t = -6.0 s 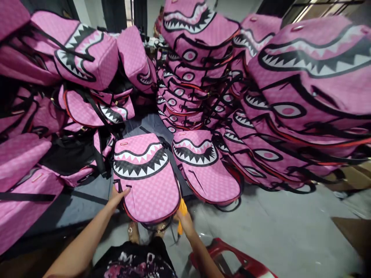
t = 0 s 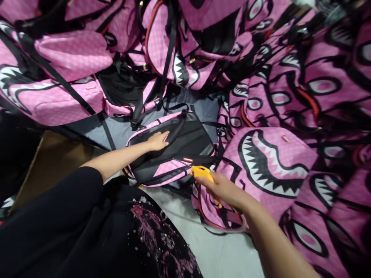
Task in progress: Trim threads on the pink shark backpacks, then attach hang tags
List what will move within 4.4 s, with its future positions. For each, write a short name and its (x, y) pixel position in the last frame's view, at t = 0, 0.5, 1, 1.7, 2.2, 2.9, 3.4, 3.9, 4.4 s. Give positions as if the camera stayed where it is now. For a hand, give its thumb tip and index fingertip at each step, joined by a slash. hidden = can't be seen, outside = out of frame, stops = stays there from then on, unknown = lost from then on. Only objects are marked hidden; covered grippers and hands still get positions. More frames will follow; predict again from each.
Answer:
yellow tool with metal nozzle: (202, 174) (211, 199) (211, 184) (166, 184) (165, 188) (142, 195) (146, 200) (148, 205) (144, 213)
pink shark backpack: (171, 148) (172, 151) (175, 148) (176, 146) (177, 145) (176, 146) (175, 146) (187, 145) (175, 138)
left hand: (167, 139)/(169, 130) (163, 176)/(169, 164) (175, 167)/(177, 156) (152, 138)/(155, 142) (145, 134)/(155, 142) (154, 137)/(161, 146) (151, 174)/(168, 167) (153, 158)/(156, 155) (159, 150)/(167, 147)
right hand: (208, 171)/(210, 173) (214, 197)/(213, 197) (207, 188)/(211, 188) (163, 188)/(170, 184) (163, 192)/(169, 189) (140, 206)/(143, 202) (141, 202)/(144, 199) (145, 208)/(152, 200) (142, 212)/(145, 208)

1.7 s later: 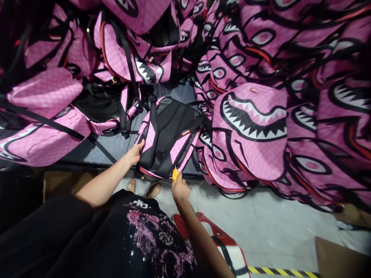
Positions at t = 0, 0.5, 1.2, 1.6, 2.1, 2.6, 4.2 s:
yellow tool with metal nozzle: (175, 175) (176, 180) (158, 194) (163, 198) (166, 199) (166, 210) (191, 145)
pink shark backpack: (169, 137) (169, 136) (169, 136) (168, 138) (175, 131) (164, 131) (167, 135)
left hand: (145, 139)/(149, 142) (138, 138)/(150, 142) (146, 137)/(156, 143) (158, 172)/(170, 158) (152, 154)/(154, 151) (155, 147)/(162, 141) (165, 112)/(158, 123)
right hand: (174, 180)/(179, 174) (176, 184)/(180, 179) (160, 206)/(161, 200) (160, 201)/(161, 198) (164, 203)/(168, 194) (164, 210)/(166, 205) (189, 150)/(191, 150)

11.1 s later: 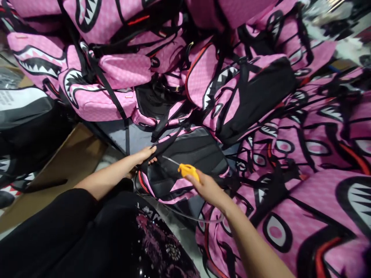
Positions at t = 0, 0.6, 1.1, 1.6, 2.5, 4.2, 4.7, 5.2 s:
yellow tool with metal nozzle: (188, 171) (246, 207) (201, 211) (167, 213) (177, 191) (149, 216) (155, 221) (153, 221)
pink shark backpack: (183, 164) (181, 163) (183, 163) (185, 162) (191, 155) (188, 159) (191, 163) (189, 172)
left hand: (158, 148)/(159, 150) (174, 196)/(180, 183) (178, 187)/(184, 180) (156, 151)/(155, 152) (164, 149)/(168, 156) (162, 170)/(165, 158) (180, 176)/(196, 167) (144, 195)/(140, 197)
right hand: (196, 168)/(195, 165) (237, 211)/(241, 214) unknown

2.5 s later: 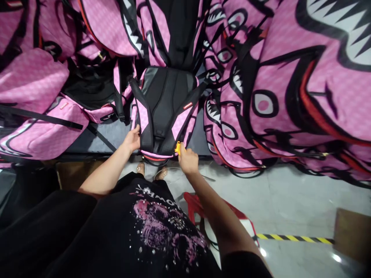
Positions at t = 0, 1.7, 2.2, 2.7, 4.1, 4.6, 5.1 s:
yellow tool with metal nozzle: (179, 148) (171, 184) (175, 184) (177, 185) hidden hidden (196, 154)
pink shark backpack: (165, 112) (162, 117) (165, 118) (170, 126) (174, 110) (165, 105) (165, 108)
left hand: (139, 127)/(148, 130) (149, 145)/(144, 133) (164, 136)/(170, 118) (152, 174)/(152, 177) (177, 108)/(175, 109) (180, 95)/(171, 105) (179, 86)/(173, 97)
right hand: (182, 157)/(184, 146) (168, 187)/(170, 185) (172, 189)/(174, 180) (176, 190)/(176, 185) unknown

